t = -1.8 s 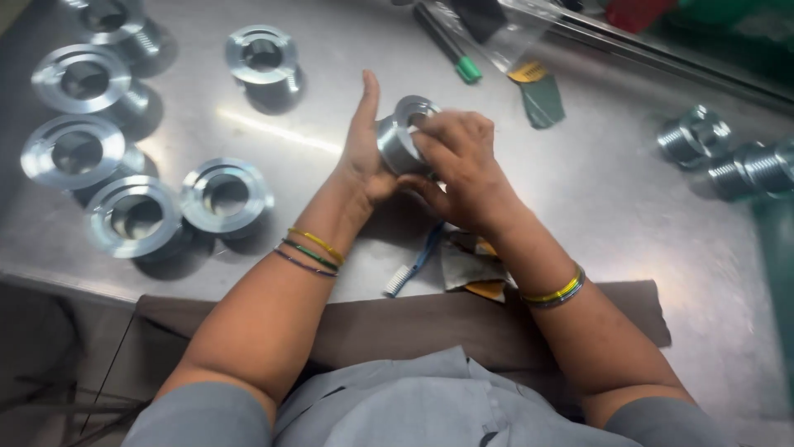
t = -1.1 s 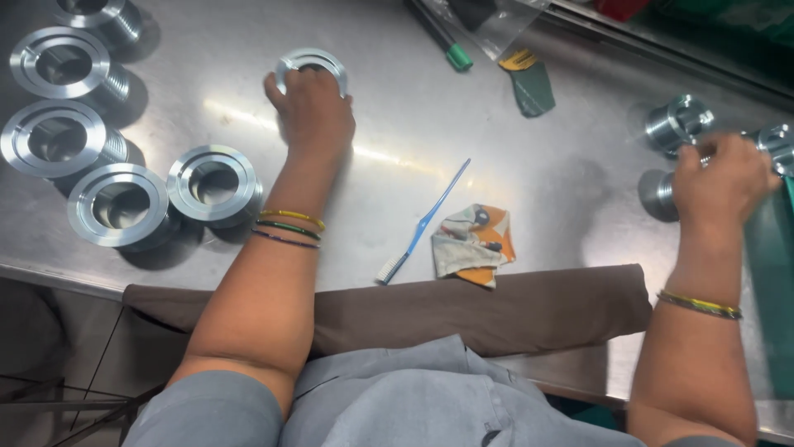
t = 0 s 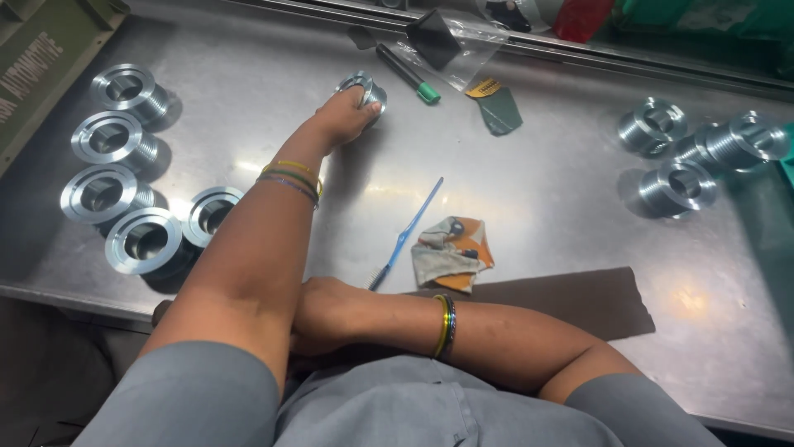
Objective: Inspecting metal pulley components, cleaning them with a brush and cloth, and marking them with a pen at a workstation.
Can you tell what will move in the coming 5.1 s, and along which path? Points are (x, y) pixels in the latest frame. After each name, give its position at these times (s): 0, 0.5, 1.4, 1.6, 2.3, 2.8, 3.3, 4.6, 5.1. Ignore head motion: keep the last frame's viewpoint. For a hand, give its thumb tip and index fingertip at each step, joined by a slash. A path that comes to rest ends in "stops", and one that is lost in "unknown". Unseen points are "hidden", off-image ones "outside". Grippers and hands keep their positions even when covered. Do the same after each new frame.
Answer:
grooved steel pulley: (362, 94) (358, 92) (348, 99) (339, 108) (370, 112) (383, 134) (394, 130) (395, 128) (386, 128)
orange and white patterned rag: (452, 253) (452, 253) (476, 301) (519, 233) (491, 173) stops
long brown cloth: (403, 333) (355, 306) (345, 311) stops
left hand: (379, 105)/(370, 108) (368, 93)/(366, 94) (357, 86)/(352, 104) (349, 91)/(348, 106) (394, 145)/(375, 125) (403, 162)/(395, 141) (407, 173)/(403, 137) (408, 170)/(403, 139) (373, 124)/(381, 121)
right hand: (278, 347)/(277, 336) (380, 272)/(393, 259) (468, 306)/(469, 278) (513, 223)/(512, 195) (418, 116)/(411, 119) (430, 115)/(399, 135) (406, 145)/(409, 110) (405, 138)/(407, 114) (427, 133)/(408, 135)

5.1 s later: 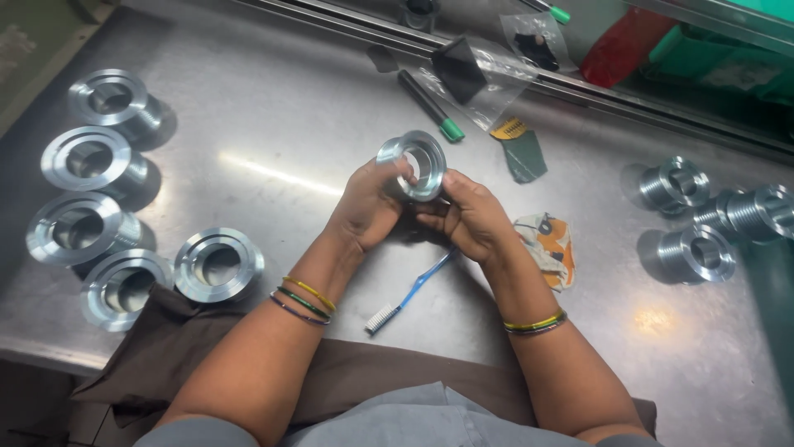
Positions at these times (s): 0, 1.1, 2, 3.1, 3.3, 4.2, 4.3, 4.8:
grooved steel pulley: (412, 166) (404, 169) (401, 189) (415, 186) (415, 186) (421, 172) stops
black marker pen: (427, 103) (427, 103) (435, 105) (573, 153) (511, 174) (479, 198) (477, 198) (463, 198)
green marker cap: (452, 130) (452, 130) hidden (395, 141) (396, 143) (398, 152) (401, 153) (409, 158)
left hand: (397, 160)/(403, 156) (367, 144)/(400, 149) (428, 176)/(400, 118) (410, 157)/(399, 139) (402, 167)/(398, 154) (409, 161)/(403, 152) (412, 162)/(403, 156) (418, 166)/(406, 154)
right hand: (450, 170)/(427, 169) (409, 194)/(437, 139) (448, 127)/(450, 121) (544, 137)/(539, 130) (485, 171)/(483, 161) (444, 198)/(448, 181) (442, 198)/(447, 183) (434, 197)/(439, 184)

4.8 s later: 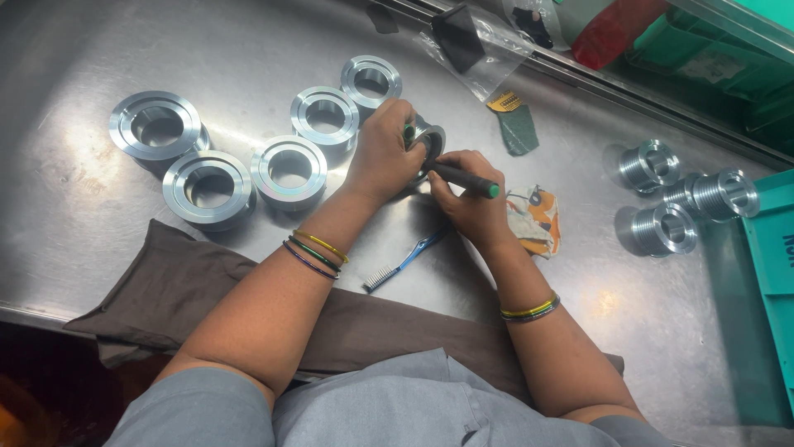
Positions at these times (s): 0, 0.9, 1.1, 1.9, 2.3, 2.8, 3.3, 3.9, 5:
grooved steel pulley: (424, 151) (424, 149) (416, 152) (457, 152) (455, 149) (457, 150) (455, 151) (515, 154) (708, 290)
black marker pen: (464, 179) (486, 169) (500, 184) (520, 171) (507, 162) (496, 161) (525, 179) (506, 189) (521, 148)
green marker cap: (408, 133) (406, 126) (385, 123) (436, 139) (446, 145) (448, 144) (440, 138) (390, 129) (423, 161)
left hand: (420, 140)/(409, 126) (415, 136)/(406, 120) (411, 132)/(397, 116) (449, 141)/(443, 127) (456, 147)/(454, 133) (454, 148)/(455, 133) (447, 145)/(448, 130) (414, 125)/(414, 122) (441, 159)/(438, 154)
right hand: (433, 175)/(439, 162) (452, 167)/(456, 158) (471, 159)/(472, 136) (490, 165)/(493, 155) (476, 162)/(481, 158) (467, 161)/(474, 160) (496, 163)/(496, 138) (502, 176)/(511, 151) (511, 147)/(502, 141)

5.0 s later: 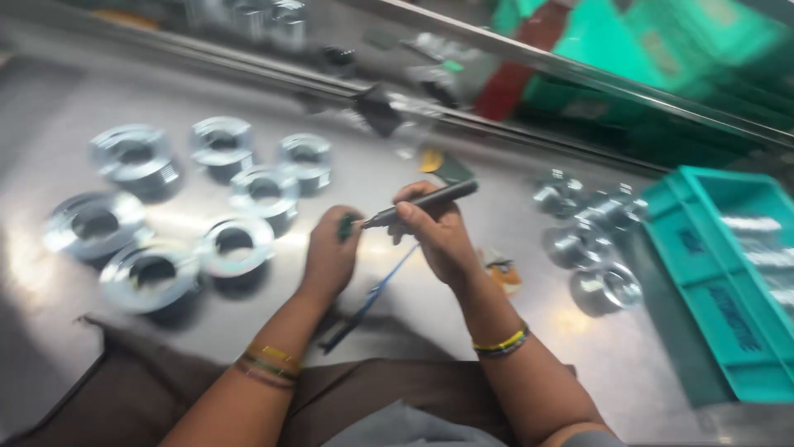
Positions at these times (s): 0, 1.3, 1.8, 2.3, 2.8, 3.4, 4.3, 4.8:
grooved steel pulley: (305, 159) (293, 170) (406, 232) (378, 222) (370, 222) (373, 223) (380, 226) (372, 225)
black marker pen: (422, 202) (322, 136) stops
green marker cap: (345, 227) (359, 143) stops
left hand: (358, 223)/(355, 219) (333, 227)/(307, 198) (390, 267)/(366, 217) (373, 255)/(371, 221) (375, 251)/(370, 219) (372, 255)/(370, 219) (377, 254)/(373, 221) (375, 248)/(370, 222)
right hand: (405, 207)/(399, 202) (312, 194)/(301, 171) (418, 190)/(400, 206) (411, 207)/(360, 226) (385, 226)/(379, 194) (401, 208)/(371, 215) (398, 218)/(385, 200) (380, 229)/(376, 202)

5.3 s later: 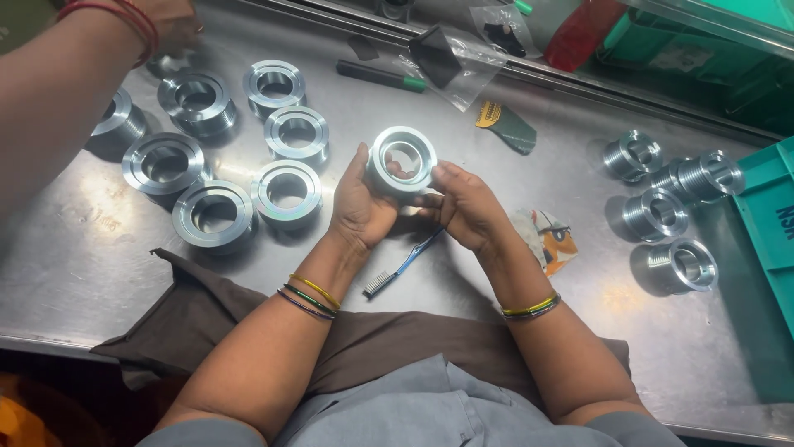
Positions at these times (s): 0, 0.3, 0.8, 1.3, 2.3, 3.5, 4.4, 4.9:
grooved steel pulley: (402, 163) (409, 168) (399, 175) (429, 175) (612, 134) stops
grooved steel pulley: (296, 137) (296, 137) (296, 137) (296, 137) (409, 154) (428, 165) stops
left hand: (366, 145)/(386, 153) (376, 145)/(398, 156) (368, 152)/(405, 152) (395, 158)/(419, 157) (423, 171)/(412, 156) (426, 198)/(422, 154) (431, 199)/(427, 158) (434, 191)/(430, 167)
right hand: (435, 168)/(418, 164) (404, 180)/(418, 142) (422, 208)/(409, 179) (434, 217)/(443, 188) (452, 150)/(410, 181) (460, 150)/(422, 158) (459, 149)/(429, 151) (445, 162)/(445, 133)

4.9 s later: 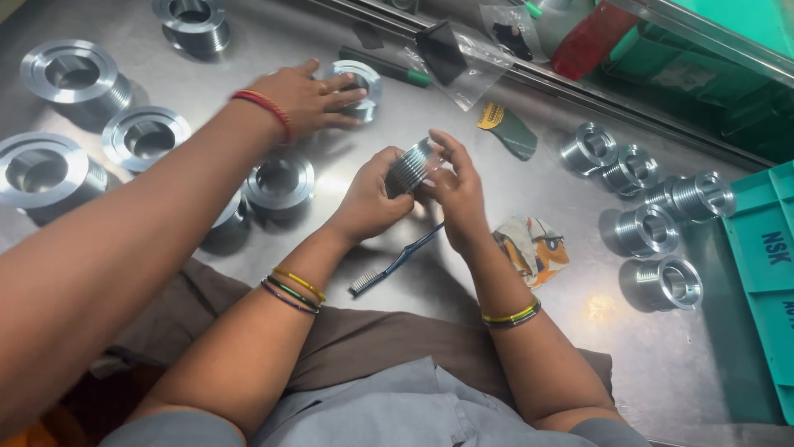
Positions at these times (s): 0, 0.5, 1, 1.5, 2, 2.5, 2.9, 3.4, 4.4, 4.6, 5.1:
grooved steel pulley: (416, 166) (405, 169) (396, 162) (471, 172) (548, 193) (619, 212) stops
grooved steel pulley: (278, 183) (278, 183) (278, 183) (278, 183) (349, 151) (422, 159) (423, 159) (427, 167) (430, 160) (421, 161) (411, 158)
left hand: (418, 193)/(415, 168) (374, 136)/(402, 147) (353, 126)/(406, 130) (427, 174)/(436, 159) (371, 175)/(346, 173) (413, 187)/(409, 153) (414, 192)/(410, 166) (405, 203)/(406, 160) (406, 198)/(406, 152) (407, 196)/(407, 162) (362, 129)/(385, 136)
right hand: (431, 165)/(432, 135) (434, 142)/(416, 154) (424, 197)/(417, 155) (452, 208)/(465, 187) (560, 177)/(569, 164) (449, 138)/(391, 165) (431, 164)/(420, 136) (446, 150)/(408, 153) (442, 152)/(415, 142) (426, 159)/(423, 132) (435, 149)/(412, 152)

